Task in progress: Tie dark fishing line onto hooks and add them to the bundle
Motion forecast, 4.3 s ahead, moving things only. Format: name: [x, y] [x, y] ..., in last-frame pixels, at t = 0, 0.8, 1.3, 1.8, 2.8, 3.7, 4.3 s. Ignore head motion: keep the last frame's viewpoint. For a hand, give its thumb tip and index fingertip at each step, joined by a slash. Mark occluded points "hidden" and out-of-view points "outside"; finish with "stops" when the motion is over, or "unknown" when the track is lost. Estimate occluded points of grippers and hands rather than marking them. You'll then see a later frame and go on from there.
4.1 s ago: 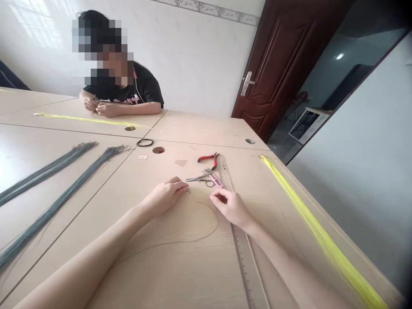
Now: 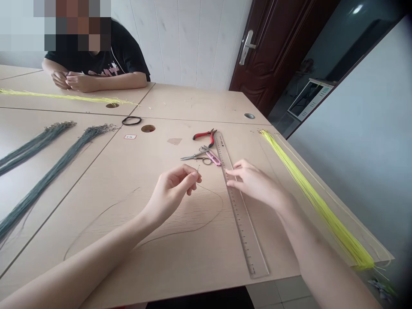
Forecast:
fishing hook with dark line: [198, 170] [194, 169] [190, 175] [191, 177] [199, 190] stops
clear plastic ruler: [239, 202] [278, 188] hidden [251, 209] [238, 197] stops
left hand: [198, 173]/[198, 183] [195, 171]/[195, 180] [192, 179]/[192, 190] [189, 180]/[190, 194] [193, 202]/[199, 210] [194, 205]/[199, 212] [195, 205]/[202, 211]

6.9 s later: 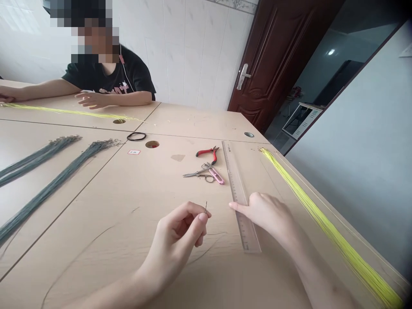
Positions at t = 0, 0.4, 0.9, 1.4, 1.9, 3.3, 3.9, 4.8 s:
fishing hook with dark line: [206, 208] [216, 218] [218, 219] [218, 228] [221, 232] [220, 240] [224, 240] [220, 240]
left hand: [203, 212]/[205, 228] [210, 225]/[213, 236] [208, 224]/[213, 235] [210, 232]/[214, 243] [210, 232]/[218, 241] [212, 240]/[221, 245] [211, 236]/[220, 245] [213, 239]/[221, 249]
right hand: [236, 202]/[256, 212] [216, 213]/[219, 223] [219, 221]/[223, 232] [221, 231]/[223, 236] [226, 231]/[225, 239] [221, 238]/[223, 253] [230, 238]/[219, 238] [224, 241]/[219, 242]

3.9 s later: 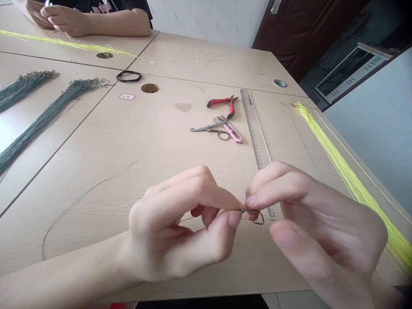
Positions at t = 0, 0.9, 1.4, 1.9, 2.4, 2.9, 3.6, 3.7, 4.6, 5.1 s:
fishing hook with dark line: [255, 215] [247, 215] [248, 219] [249, 221] [249, 222] [249, 224] [249, 224] [249, 224] [255, 215] [258, 216]
left hand: [230, 206]/[247, 222] [234, 210]/[250, 230] [233, 213]/[253, 236] [230, 215]/[253, 235] [232, 218]/[249, 236] [232, 219]/[248, 236] [229, 213]/[245, 242] [231, 215]/[245, 241] [232, 216]/[246, 249] [229, 217]/[251, 243]
right hand: [263, 212]/[248, 213] [250, 214]/[247, 219] [261, 210]/[250, 223] [259, 206]/[251, 221] [260, 208]/[249, 216] [265, 213]/[250, 222] [258, 209]/[248, 222] [258, 210]/[248, 221] [251, 208]/[264, 233] [253, 211]/[270, 239]

